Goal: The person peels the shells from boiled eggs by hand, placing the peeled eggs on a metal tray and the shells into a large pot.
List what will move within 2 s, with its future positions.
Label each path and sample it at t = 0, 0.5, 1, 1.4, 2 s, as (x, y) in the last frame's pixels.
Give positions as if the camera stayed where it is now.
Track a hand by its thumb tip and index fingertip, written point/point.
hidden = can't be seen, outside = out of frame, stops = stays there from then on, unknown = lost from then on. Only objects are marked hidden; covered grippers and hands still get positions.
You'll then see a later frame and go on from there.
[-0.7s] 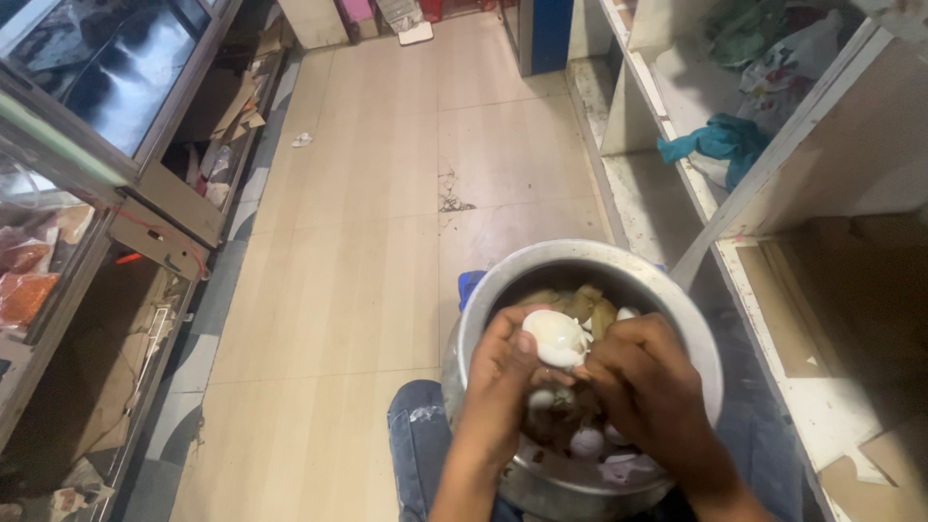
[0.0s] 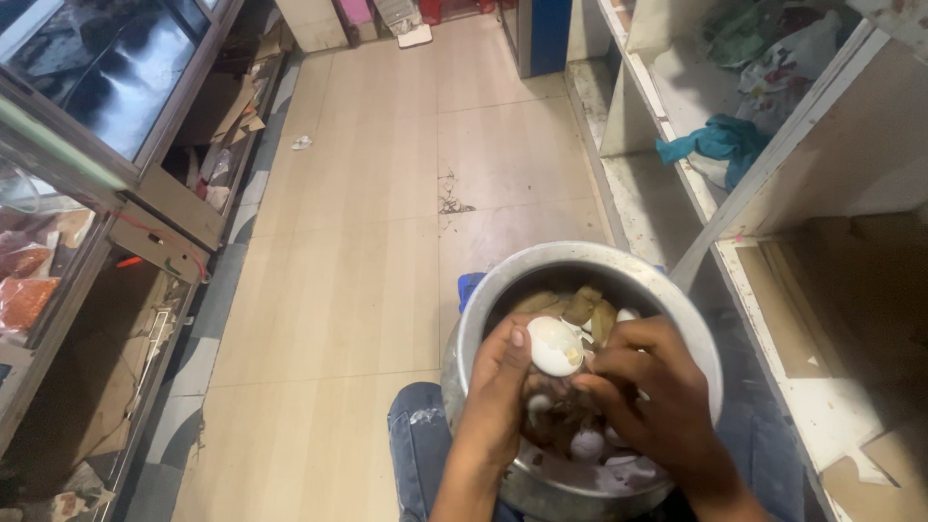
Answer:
left hand: (515, 327)/(557, 325) (517, 324)/(554, 326) (538, 336)/(556, 323) (530, 330)/(551, 325) (551, 346)/(546, 326)
right hand: (576, 380)/(596, 361) (580, 375)/(587, 370) (596, 358)/(604, 335) (591, 365)/(600, 355) (579, 363)/(602, 349)

